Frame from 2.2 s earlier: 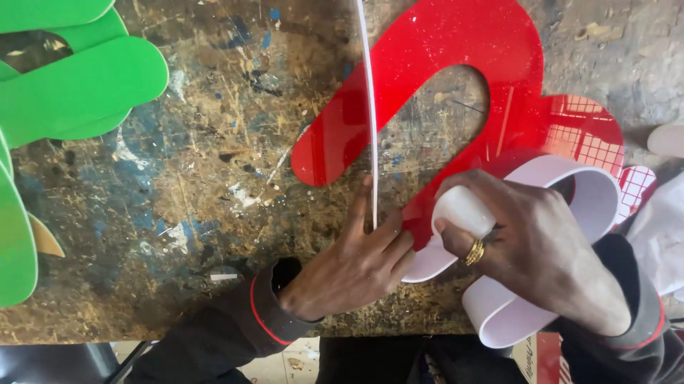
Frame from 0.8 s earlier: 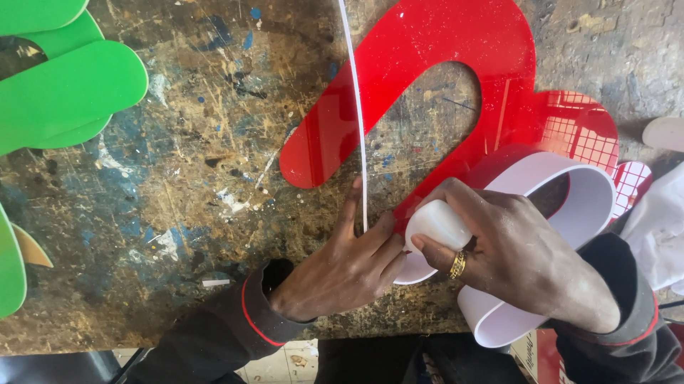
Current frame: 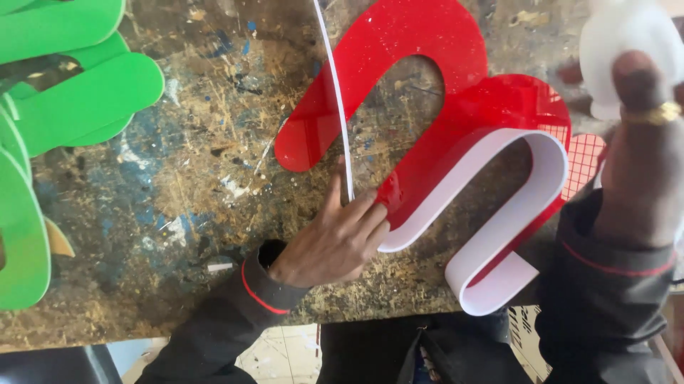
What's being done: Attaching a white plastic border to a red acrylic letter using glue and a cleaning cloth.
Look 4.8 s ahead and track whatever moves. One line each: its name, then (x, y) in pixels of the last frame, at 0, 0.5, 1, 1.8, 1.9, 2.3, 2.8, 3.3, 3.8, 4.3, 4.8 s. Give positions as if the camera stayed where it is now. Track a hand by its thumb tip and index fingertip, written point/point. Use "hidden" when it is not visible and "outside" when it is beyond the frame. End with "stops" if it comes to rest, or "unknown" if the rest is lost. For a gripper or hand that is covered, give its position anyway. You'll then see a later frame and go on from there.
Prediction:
red acrylic letter m: (447, 133) (447, 133) (442, 142) (427, 142) (425, 144) (422, 142) (412, 146) (399, 146) (399, 150) (408, 150) (405, 147)
white plastic border strip: (411, 229) (409, 225) (412, 217) (421, 224) (423, 227) (426, 228) (435, 230) (430, 226) (432, 230) (442, 204) (437, 194)
white glue squeeze bottle: (628, 53) (547, 47) (544, 20) stops
left hand: (378, 239)/(375, 221) (366, 240)/(376, 222) (348, 232)/(364, 227) (367, 236)/(384, 225) (367, 239)/(389, 224) (375, 240)/(386, 223) (396, 251)/(392, 242) (396, 251)/(395, 239) (398, 249)/(391, 241) (409, 251)/(405, 238) (408, 248)/(405, 235)
right hand: (625, 59)/(625, 23) (526, 73)/(569, 72) (507, 258)/(546, 235) (514, 214)/(538, 171) (515, 214)/(540, 163) (517, 202)/(535, 153) (530, 193)/(532, 142) (516, 178)/(517, 114) (516, 179)/(521, 124) (452, 259)/(443, 258) (451, 242)/(437, 250)

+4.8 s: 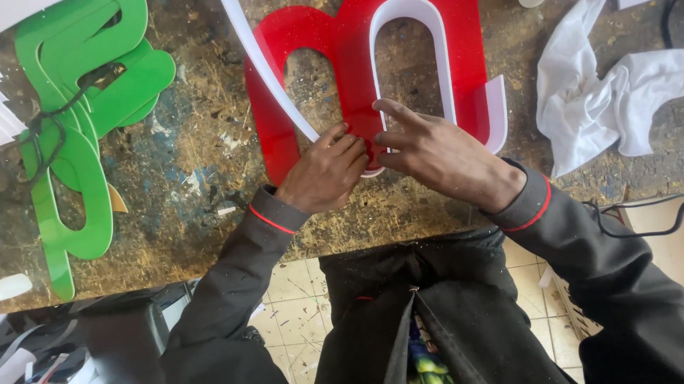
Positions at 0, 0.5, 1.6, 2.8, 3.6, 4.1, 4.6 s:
white plastic border strip: (379, 112) (379, 113) (386, 134) (387, 141) (380, 137) (380, 134) (388, 137)
long-nozzle spray bottle: (531, 3) (531, 3) (404, 127) outside outside stops
left hand: (365, 166)/(365, 159) (358, 165)/(363, 161) (362, 156)/(361, 158) (358, 171)/(359, 165) (342, 171)/(361, 159) (346, 168)/(365, 158) (355, 171)/(373, 160)
right hand: (399, 153)/(386, 161) (395, 153)/(381, 158) (373, 127)/(420, 149) outside (399, 144)/(402, 126) (430, 123)/(449, 82) (442, 104)/(433, 79)

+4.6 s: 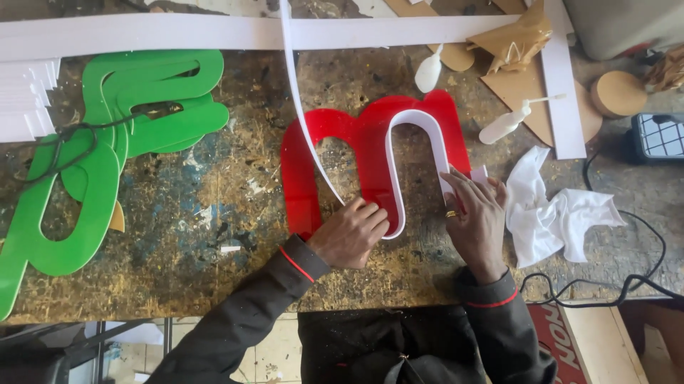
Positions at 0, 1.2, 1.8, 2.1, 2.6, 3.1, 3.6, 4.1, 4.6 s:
red acrylic letter m: (371, 171) (356, 164) (346, 178) (347, 184) (349, 190) (348, 180) (349, 178) stops
white plastic border strip: (400, 211) (405, 198) (414, 186) (413, 189) stops
left hand: (366, 235)/(382, 228) (394, 238)/(400, 228) (421, 227)/(423, 219) (423, 231)/(426, 220) (422, 232)/(423, 219) (408, 235)/(408, 222) (397, 233)/(405, 217) (408, 224)/(405, 213) (402, 223)/(405, 218)
right hand: (447, 194)/(443, 175) (452, 176)/(445, 176) (441, 154)/(421, 142) (428, 147)/(421, 142) (432, 208)/(429, 200) (434, 209)/(432, 201) (430, 204)/(431, 216) (430, 213)/(429, 216) (427, 204)/(424, 194)

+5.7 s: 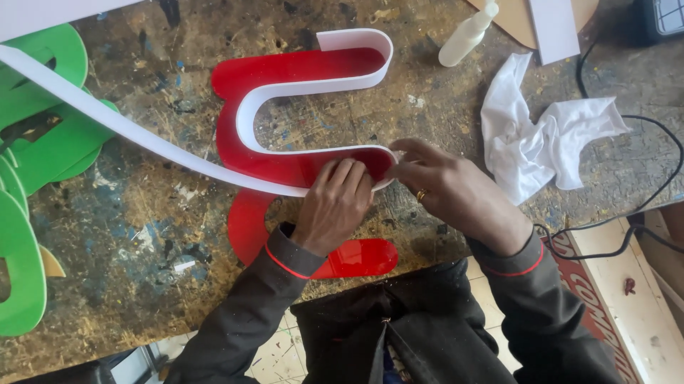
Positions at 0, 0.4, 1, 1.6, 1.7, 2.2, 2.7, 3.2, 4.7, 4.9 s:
white plastic border strip: (358, 148) (353, 150) (352, 150) (377, 150) (380, 150) (377, 149) (376, 147) (378, 149) (389, 153) (388, 151)
left hand: (371, 190)/(364, 182) (370, 187)/(367, 179) (368, 190)/(366, 181) (366, 183)/(353, 178) (365, 181)/(353, 179) stops
right hand: (397, 181)/(384, 176) (412, 176)/(385, 179) (420, 170)/(382, 182) (421, 165)/(384, 180) (417, 167)/(383, 167) (404, 157)/(386, 166) (409, 149)/(386, 167) (406, 153)/(388, 167) outside (351, 16)/outside

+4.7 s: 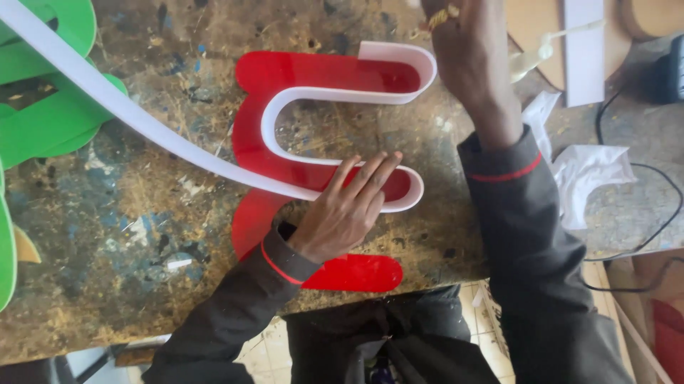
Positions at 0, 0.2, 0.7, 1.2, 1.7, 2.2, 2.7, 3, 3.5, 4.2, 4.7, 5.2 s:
white plastic border strip: (411, 176) (410, 174) (415, 182) (339, 167) (340, 165) (340, 166) (342, 167) (336, 167) (409, 177) (323, 165) (332, 162) (330, 161)
white glue squeeze bottle: hidden (419, 29) (488, 112) (407, 171) (416, 176) (419, 174) (416, 205) (500, 179) (465, 141) stops
long-nozzle spray bottle: (527, 62) (527, 62) (527, 62) (527, 62) (527, 62) (527, 62) (527, 62) (527, 62) (527, 62) (453, 204) (423, 182) (466, 189)
left hand: (377, 196)/(370, 196) (382, 197)/(374, 196) (384, 199)/(387, 180) (392, 204)/(401, 171) (389, 201)/(400, 164) (391, 203)/(400, 165) (390, 204)/(386, 185) (382, 200)/(377, 188) (373, 202)/(369, 195) (375, 204)/(377, 192) (371, 211)/(381, 191) (370, 207)/(375, 194)
right hand: outside (412, 42)/(415, 14) (454, 122)/(445, 109) (394, 177)/(390, 161) (399, 185)/(402, 157) (400, 182)/(404, 158) (410, 227)/(403, 193) (483, 185)/(524, 173) (487, 151)/(511, 118) (447, 204)/(465, 223) (412, 170)/(445, 182) (480, 199)/(479, 210)

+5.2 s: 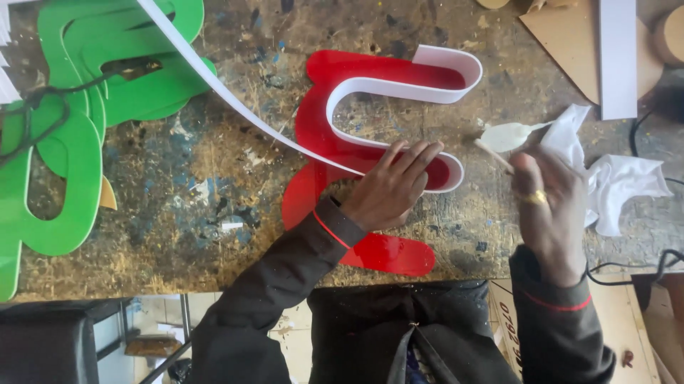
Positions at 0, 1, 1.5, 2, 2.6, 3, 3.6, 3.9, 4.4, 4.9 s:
red acrylic letter m: (347, 155) (347, 155) (343, 167) (345, 183) (339, 172) stops
white plastic border strip: (379, 145) (374, 146) (371, 154) (373, 164) (366, 153) (373, 151) (376, 148) stops
long-nozzle spray bottle: (508, 165) (544, 176) stops
left hand: (410, 191)/(417, 179) (415, 188)/(413, 180) (424, 186)/(425, 171) (431, 184)/(425, 178) (424, 175)/(417, 167) (431, 169)/(421, 158) (417, 162)/(414, 151) (425, 156)/(421, 137) (431, 160)/(427, 129) (420, 163)/(415, 150)
right hand: (523, 164)/(518, 186) (483, 218)/(518, 204) (417, 279)/(408, 256) (439, 276)/(432, 259) (428, 267)/(424, 250) (448, 220)/(451, 195) (449, 163)/(444, 158) (450, 162)/(449, 159) (457, 165)/(448, 159) (473, 165)/(447, 150)

